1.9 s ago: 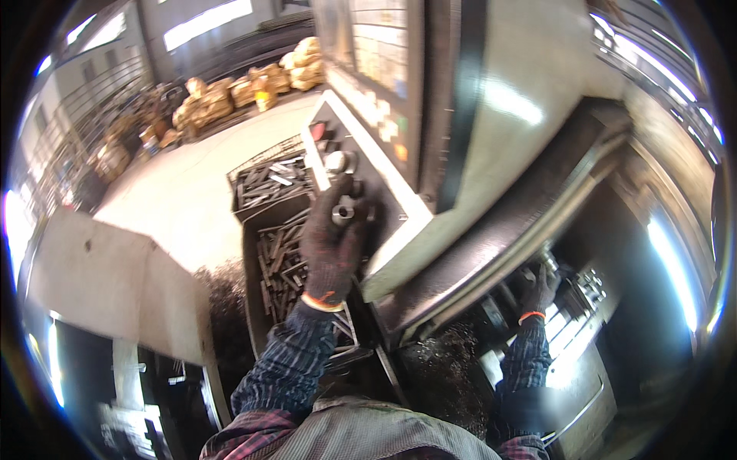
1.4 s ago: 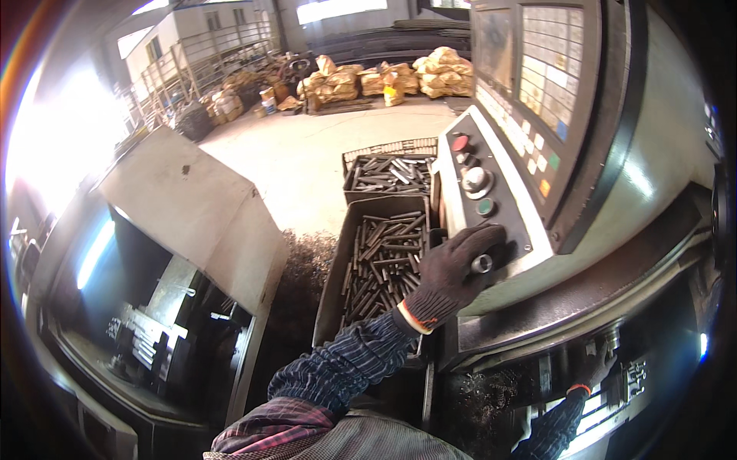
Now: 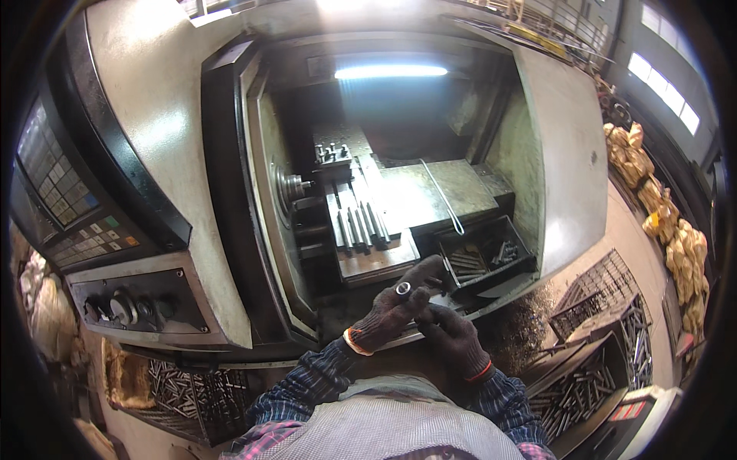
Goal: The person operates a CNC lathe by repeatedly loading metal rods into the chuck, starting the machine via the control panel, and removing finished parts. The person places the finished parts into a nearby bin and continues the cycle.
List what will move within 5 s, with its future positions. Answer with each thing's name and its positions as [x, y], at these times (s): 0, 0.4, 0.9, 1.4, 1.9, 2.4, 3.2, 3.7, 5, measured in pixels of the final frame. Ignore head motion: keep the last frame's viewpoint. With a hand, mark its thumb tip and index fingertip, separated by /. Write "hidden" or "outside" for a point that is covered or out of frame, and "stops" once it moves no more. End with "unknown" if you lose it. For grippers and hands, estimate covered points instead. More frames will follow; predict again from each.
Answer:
hollow steel rod: [404, 291] [441, 262] [451, 264] [442, 258] [447, 266] [447, 259] [319, 185] [309, 187] [300, 188]
hollow steel rod: [307, 184] [307, 184] [320, 163] [333, 143] [322, 187] [339, 223] [338, 250] stops
left hand: [423, 294]/[432, 270] [390, 210]/[374, 202] [334, 183]/[330, 180] [355, 156]/[335, 141] [315, 195]/[314, 190] [348, 230]/[332, 224] [199, 322]/[152, 319] [162, 324]/[139, 323] [170, 290]/[147, 282]
right hand: [424, 327]/[423, 311] [459, 265]/[458, 258] [461, 271]/[460, 265] [451, 267]/[450, 262] [452, 276]/[451, 271] [454, 268]/[452, 263] [331, 180]/[333, 179] [316, 177]/[311, 188] [287, 198]/[299, 190]

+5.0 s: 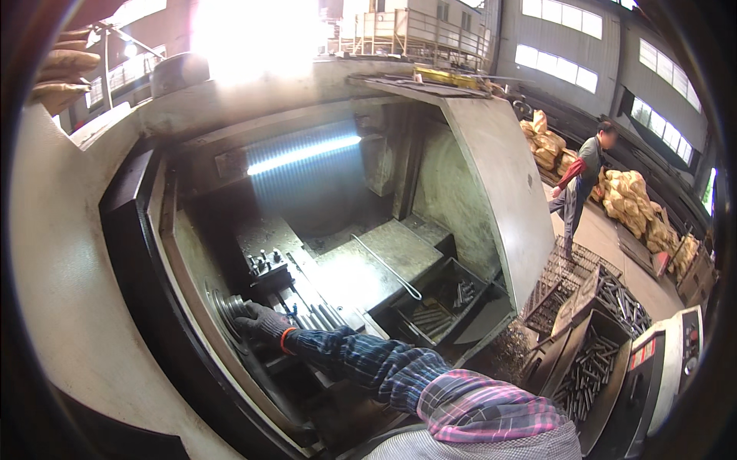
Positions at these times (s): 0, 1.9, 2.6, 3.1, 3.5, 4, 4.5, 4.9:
hollow steel rod: [245, 309] hidden [276, 306] [276, 306] hidden hidden hidden hidden
left hand: outside [496, 391]/[496, 375] [543, 374]/[549, 355] [548, 376]/[552, 358] [610, 400]/[622, 380] unknown
right hand: [234, 320]/[242, 305] [576, 385]/[582, 380] [576, 382]/[579, 381] [577, 384]/[579, 377] [577, 408]/[577, 403] outside unknown

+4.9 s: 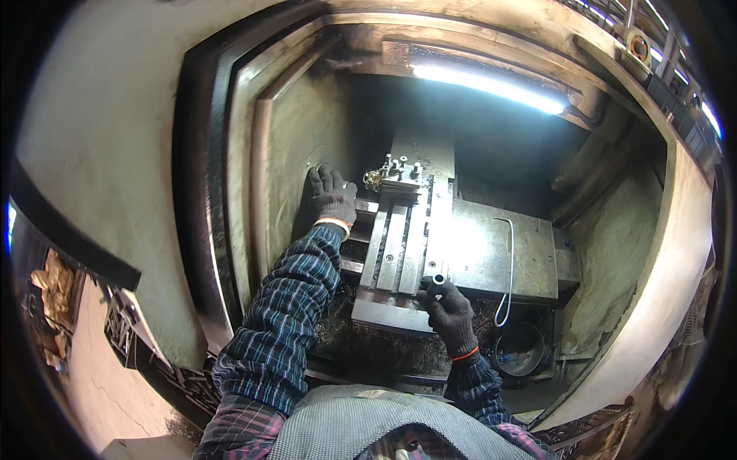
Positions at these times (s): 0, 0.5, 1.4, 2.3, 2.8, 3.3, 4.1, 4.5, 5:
hollow steel rod: [380, 216] [417, 230] [121, 346] [134, 350] [147, 354] [180, 362] hidden hidden hidden
hollow steel rod: [439, 282] [433, 243] [357, 192] [355, 196] [355, 193] hidden hidden hidden hidden
left hand: [354, 198]/[346, 184] [417, 237]/[414, 225] [122, 335]/[108, 313] [133, 327]/[119, 312] [142, 332]/[125, 315] [195, 366]/[163, 339] unknown
right hand: [421, 297]/[425, 290] [415, 261]/[420, 248] [361, 199]/[367, 197] [354, 211]/[368, 192] [365, 172]/[367, 151] [364, 223]/[364, 203] outside unknown

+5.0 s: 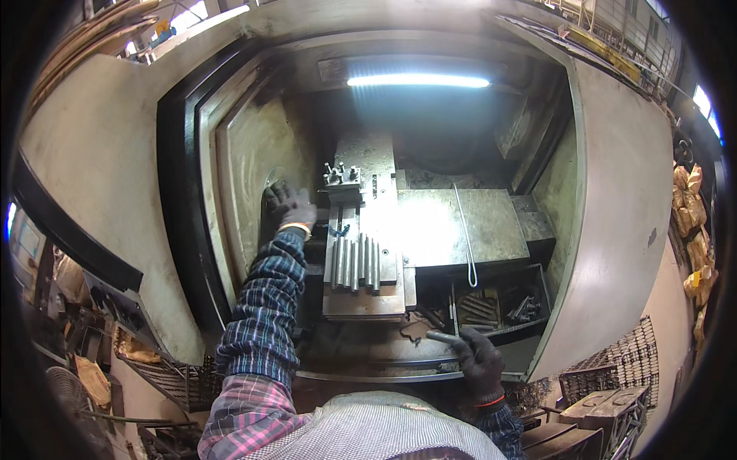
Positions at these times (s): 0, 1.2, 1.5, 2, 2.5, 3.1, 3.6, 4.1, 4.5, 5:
hollow steel rod: hidden [199, 326] [133, 391] [150, 351] [149, 364] [151, 380] [273, 323] [348, 293] hidden hidden
hollow steel rod: [447, 339] [354, 234] [314, 205] hidden hidden [311, 205] stops
bunch of machined steel rods: [359, 262] [359, 262] [359, 262] [359, 262] [359, 262] [359, 262] [359, 262] [362, 294] [348, 301] [335, 317]
left hand: [315, 203]/[306, 192] [202, 314]/[214, 295] [135, 372]/[147, 358] [141, 329]/[127, 319] [138, 337]/[132, 326] [145, 353]/[147, 343] [288, 324]/[289, 301] [358, 292]/[342, 276] [348, 300]/[331, 284] [326, 320]/[341, 314]
right hand: [458, 343]/[465, 331] [388, 237]/[390, 229] [336, 197]/[341, 197] [331, 209]/[328, 193] [307, 197]/[310, 205] [330, 223]/[337, 214] [408, 224]/[413, 219] [360, 297]/[373, 298] [358, 304]/[356, 311] [339, 337]/[357, 320]

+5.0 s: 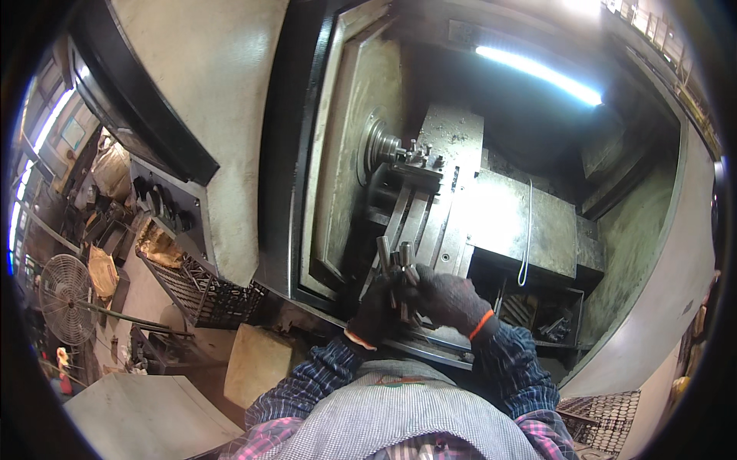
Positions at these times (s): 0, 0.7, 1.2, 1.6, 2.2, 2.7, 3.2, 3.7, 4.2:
bunch of machined steel rods: [400, 274] [169, 326] [165, 303] [143, 254] hidden hidden hidden hidden hidden
left hand: [391, 273]/[407, 272] [208, 335]/[211, 314] [162, 310]/[169, 290] [125, 270]/[129, 253] [252, 305]/[255, 296] [349, 361]/[362, 358] [392, 440]/[403, 430] outside outside
right hand: [400, 295]/[419, 283] [201, 343]/[184, 306] [172, 319]/[163, 287] [206, 328]/[203, 319] [356, 341]/[370, 331] [458, 452]/[476, 448] [443, 457]/[448, 457] outside outside

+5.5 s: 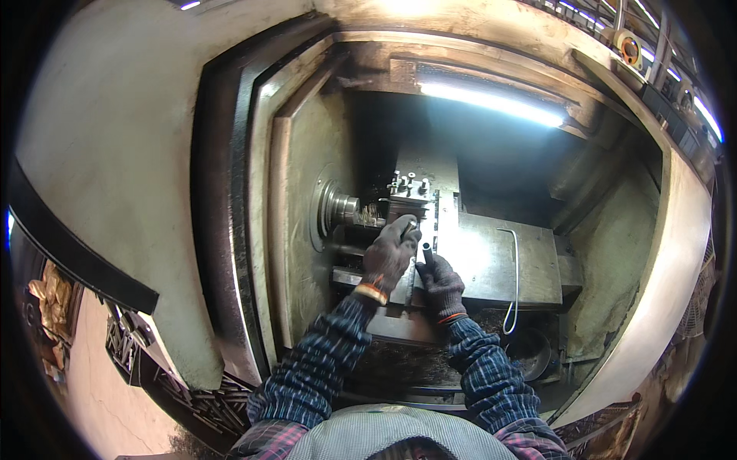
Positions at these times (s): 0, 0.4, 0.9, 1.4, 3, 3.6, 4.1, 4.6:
hollow steel rod: [411, 227] [233, 344] [130, 341] [155, 329] hidden hidden outside outside
hollow steel rod: [427, 253] [396, 229] [373, 210] hidden hidden hidden hidden hidden
left hand: [420, 233]/[409, 218] [262, 346]/[260, 312] [132, 340]/[116, 316] [148, 325]/[131, 316] unknown
right hand: [419, 267]/[427, 255] [401, 245]/[409, 238] [381, 211]/[383, 202] [378, 193]/[380, 168] outside unknown

